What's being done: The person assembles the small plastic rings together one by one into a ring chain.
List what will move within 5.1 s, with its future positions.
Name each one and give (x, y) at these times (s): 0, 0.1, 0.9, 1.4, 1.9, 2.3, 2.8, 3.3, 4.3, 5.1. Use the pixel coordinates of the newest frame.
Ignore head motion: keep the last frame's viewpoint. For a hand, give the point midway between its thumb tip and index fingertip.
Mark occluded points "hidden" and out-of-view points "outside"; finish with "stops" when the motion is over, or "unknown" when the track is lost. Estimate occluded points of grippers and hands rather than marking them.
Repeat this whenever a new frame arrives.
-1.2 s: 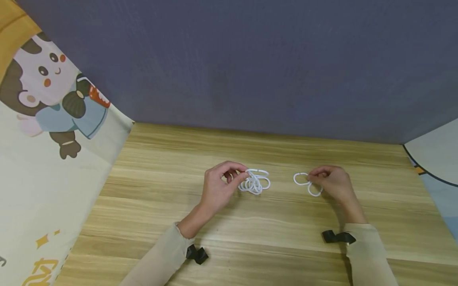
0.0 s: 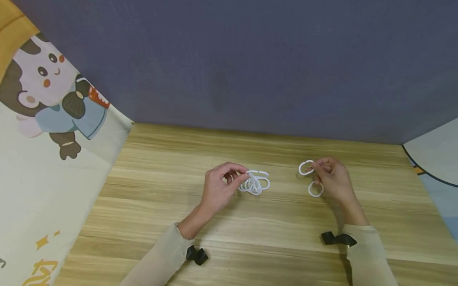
white plastic ring chain: (254, 182) (254, 183) (255, 184) (258, 187) (260, 188) (260, 190) (259, 190) (258, 193) (256, 189) (259, 193)
white plastic ring: (307, 168) (308, 167) (292, 175) (280, 183) (275, 188) (275, 190) (274, 191) (273, 192) (276, 178) (274, 176)
left hand: (250, 175) (250, 175) (251, 178) (254, 182) (258, 187) (258, 188) (258, 188) (256, 190) (251, 183) (253, 184)
right hand: (318, 165) (318, 164) (300, 168) (289, 175) (284, 179) (283, 182) (282, 183) (280, 183) (287, 177) (286, 178)

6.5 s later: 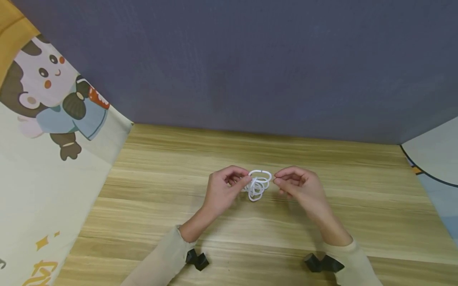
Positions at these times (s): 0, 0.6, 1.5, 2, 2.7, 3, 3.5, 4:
white plastic ring chain: (256, 188) (255, 187) (254, 188) (254, 188) (257, 184) (257, 184) (258, 182) (259, 180)
white plastic ring: (260, 176) (259, 174) (257, 174) (257, 174) (259, 171) (259, 171) (260, 169) (262, 167)
white plastic ring: (316, 189) (316, 189) (316, 189) (316, 189) (316, 184) (316, 178) (313, 165) (306, 155)
right hand: (278, 180) (302, 169) (323, 170) (319, 182) (320, 179) (322, 173) (322, 162) (314, 160)

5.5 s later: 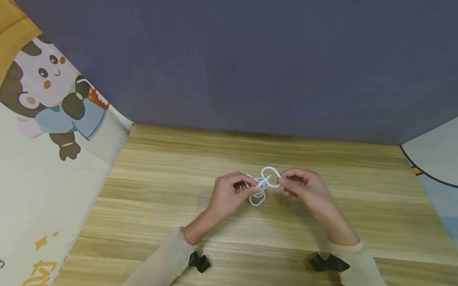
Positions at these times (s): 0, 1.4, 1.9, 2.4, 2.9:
white plastic ring chain: (258, 191) (268, 184) (269, 183) (272, 178) hidden
white plastic ring: (263, 183) (285, 177) (293, 175) (299, 168) hidden
white plastic ring: (271, 177) (296, 169) (304, 167) (313, 159) hidden
left hand: (260, 189) (256, 174) (264, 167) (273, 167) unknown
right hand: (282, 181) (305, 164) (314, 161) (323, 154) unknown

